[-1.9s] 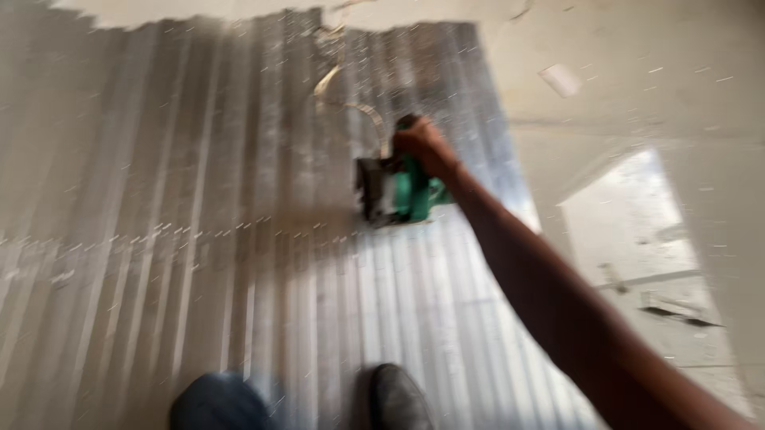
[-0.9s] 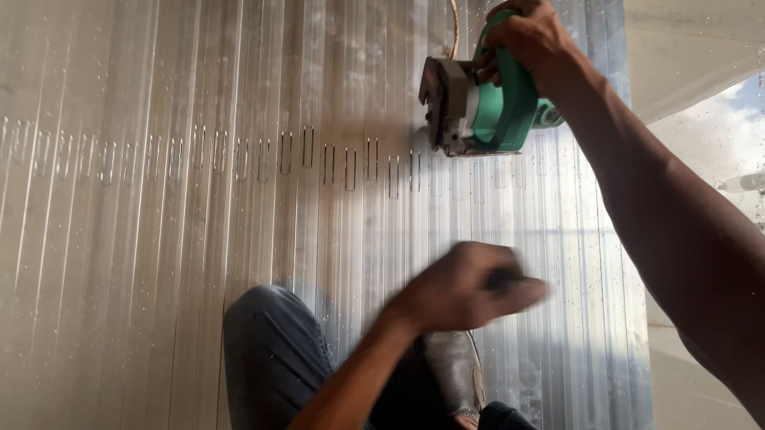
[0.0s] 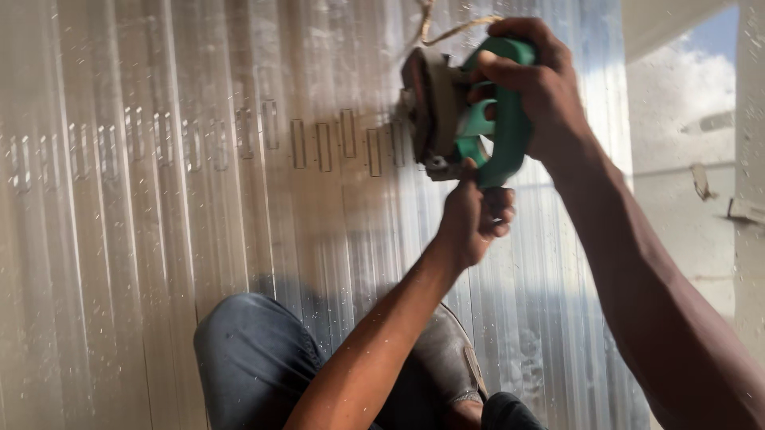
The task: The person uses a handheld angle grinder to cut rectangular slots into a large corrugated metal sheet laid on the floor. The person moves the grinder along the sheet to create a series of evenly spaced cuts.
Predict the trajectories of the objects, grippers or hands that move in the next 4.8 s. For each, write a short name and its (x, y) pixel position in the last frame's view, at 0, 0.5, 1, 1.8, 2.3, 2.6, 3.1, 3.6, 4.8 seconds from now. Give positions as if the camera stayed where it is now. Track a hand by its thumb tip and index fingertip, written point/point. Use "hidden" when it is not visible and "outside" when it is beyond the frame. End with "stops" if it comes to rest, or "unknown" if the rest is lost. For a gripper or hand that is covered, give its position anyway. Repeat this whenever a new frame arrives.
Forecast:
green corded handheld power cutter: (466, 112) (463, 124) (490, 137) (491, 144) (493, 143) (493, 143) (494, 144) (495, 143) (497, 134)
left hand: (464, 159)/(503, 181) (461, 170)/(500, 195) (480, 190)/(515, 216) (483, 193)/(511, 219) (482, 191)/(510, 220) (480, 189)/(512, 214) (481, 189)/(513, 216) (481, 187)/(513, 217) (488, 184)/(518, 216)
right hand: (486, 60)/(491, 29) (482, 75)/(484, 53) (507, 107)/(508, 84) (509, 125)/(509, 104) (515, 128)/(513, 110) (514, 129)/(514, 109) (517, 131)/(516, 113) (517, 130)/(518, 108) (516, 120)/(519, 109)

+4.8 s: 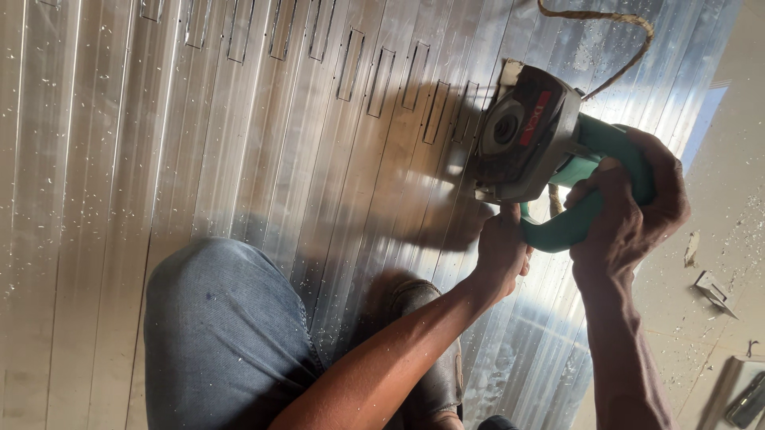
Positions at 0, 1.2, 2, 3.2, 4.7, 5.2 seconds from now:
green corded handheld power cutter: (558, 148) (582, 160) (567, 164) (560, 158) (591, 160) (576, 168)
left hand: (508, 191)/(526, 239) (528, 202)/(554, 250) (517, 207)/(538, 255) (513, 203)/(531, 248) (543, 207)/(567, 250) (528, 207)/(548, 255)
right hand: (609, 157)/(617, 141) (648, 171)/(654, 145) (621, 182)/(631, 156) (616, 182)/(625, 154) (657, 171)/(667, 138) (630, 180)/(639, 155)

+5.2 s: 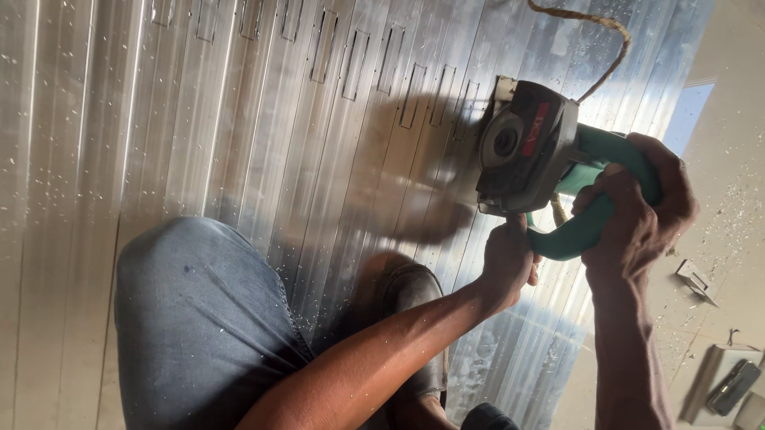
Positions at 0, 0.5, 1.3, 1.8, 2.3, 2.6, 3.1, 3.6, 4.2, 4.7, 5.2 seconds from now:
green corded handheld power cutter: (562, 161) (560, 158) (559, 156) (553, 157) (558, 149) (559, 144) (566, 140) (572, 170) (565, 166) stops
left hand: (515, 200)/(534, 248) (514, 201)/(533, 246) (513, 199)/(529, 245) (511, 202)/(525, 245) (515, 195)/(532, 237) (516, 188)/(532, 233) (519, 185)/(538, 229) (529, 213)/(550, 258) (520, 211)/(536, 252) (521, 210)/(538, 250) (517, 210)/(531, 254)
right hand: (613, 171)/(621, 148) (616, 178)/(618, 151) (612, 174)/(621, 149) (607, 179)/(617, 154) (612, 172)/(623, 146) (612, 169)/(624, 140) (617, 164)/(629, 135) (634, 180)/(638, 153) (617, 182)/(626, 160) stops

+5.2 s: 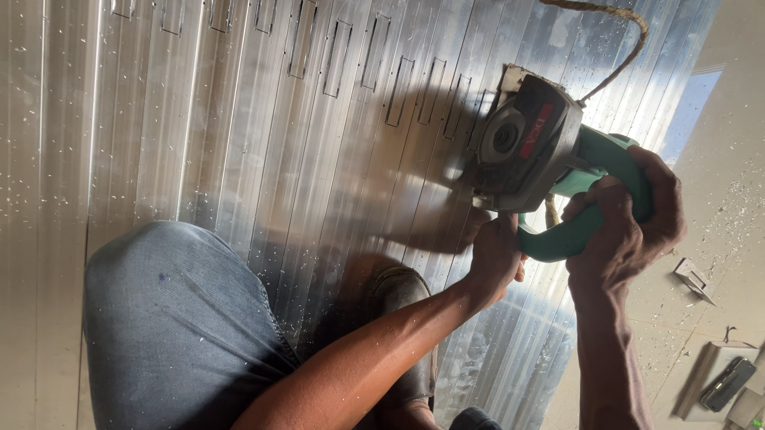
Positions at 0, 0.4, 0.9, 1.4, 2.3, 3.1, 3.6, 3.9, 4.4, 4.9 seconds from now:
green corded handheld power cutter: (557, 155) (559, 150) (558, 148) (565, 148) (568, 158) (573, 163) (571, 164) (570, 162) (567, 164) (569, 157)
left hand: (511, 203)/(523, 249) (514, 197)/(525, 243) (512, 192)/(527, 237) (518, 194)/(536, 237) (526, 202)/(547, 243) (525, 209)/(544, 250) (523, 210)/(541, 251) (521, 210)/(538, 249) stops
right hand: (610, 180)/(622, 157) (611, 178)/(622, 150) (615, 167)/(624, 143) (621, 167)/(636, 134) (632, 163)/(635, 136) (630, 185)/(638, 158) (627, 185)/(636, 159) (624, 184)/(637, 160) (622, 190)/(635, 165) (626, 182)/(637, 156)

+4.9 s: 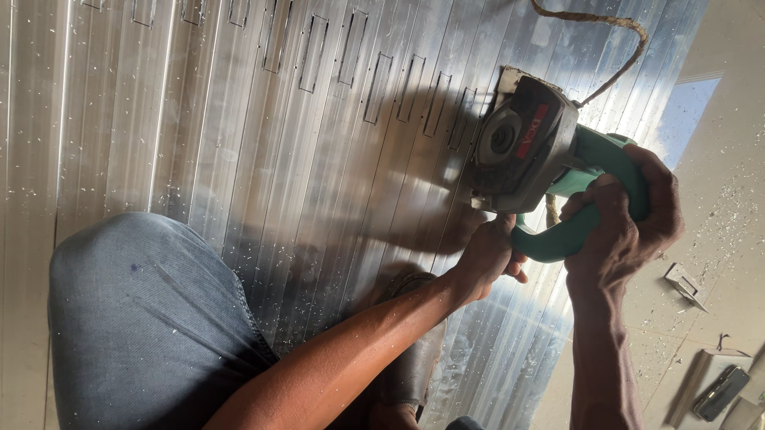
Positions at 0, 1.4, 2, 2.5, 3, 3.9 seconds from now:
green corded handheld power cutter: (553, 156) (560, 144) (563, 175) (562, 174) (560, 173) (558, 161)
left hand: (508, 205)/(523, 247) (511, 193)/(528, 236) (514, 224)/(535, 260) (514, 221)/(532, 260) (512, 220)/(527, 260) (511, 208)/(526, 247)
right hand: (607, 182)/(619, 155) (615, 166)/(626, 143) (616, 199)/(629, 171) (614, 200)/(627, 173) (610, 201)/(624, 177) (609, 191)/(626, 161)

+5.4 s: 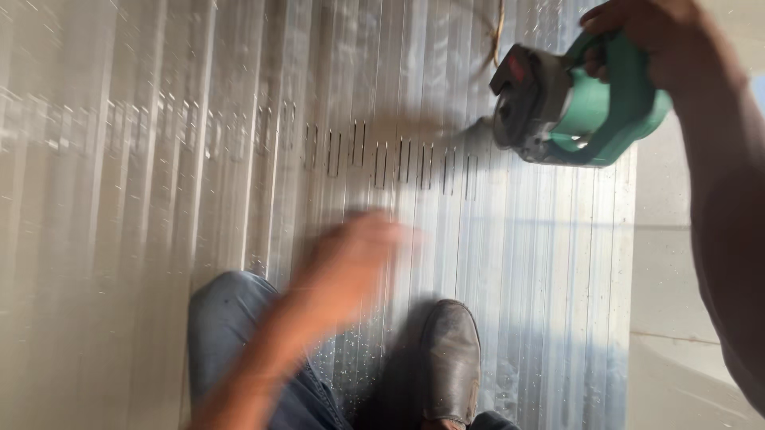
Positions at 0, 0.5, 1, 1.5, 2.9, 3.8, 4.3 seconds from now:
green corded handheld power cutter: (574, 105) (520, 125) (549, 115) (567, 120) (513, 185) (520, 136) (516, 141)
left hand: (377, 256)/(409, 238) (251, 308)/(215, 293) (275, 294)/(243, 277) (272, 299)/(236, 281) unknown
right hand: (619, 21)/(599, 26) (539, 75)/(538, 55) (566, 44)/(564, 60) (573, 52)/(567, 78) (530, 100)/(519, 104) (555, 92)/(559, 69) (542, 106)/(546, 90)

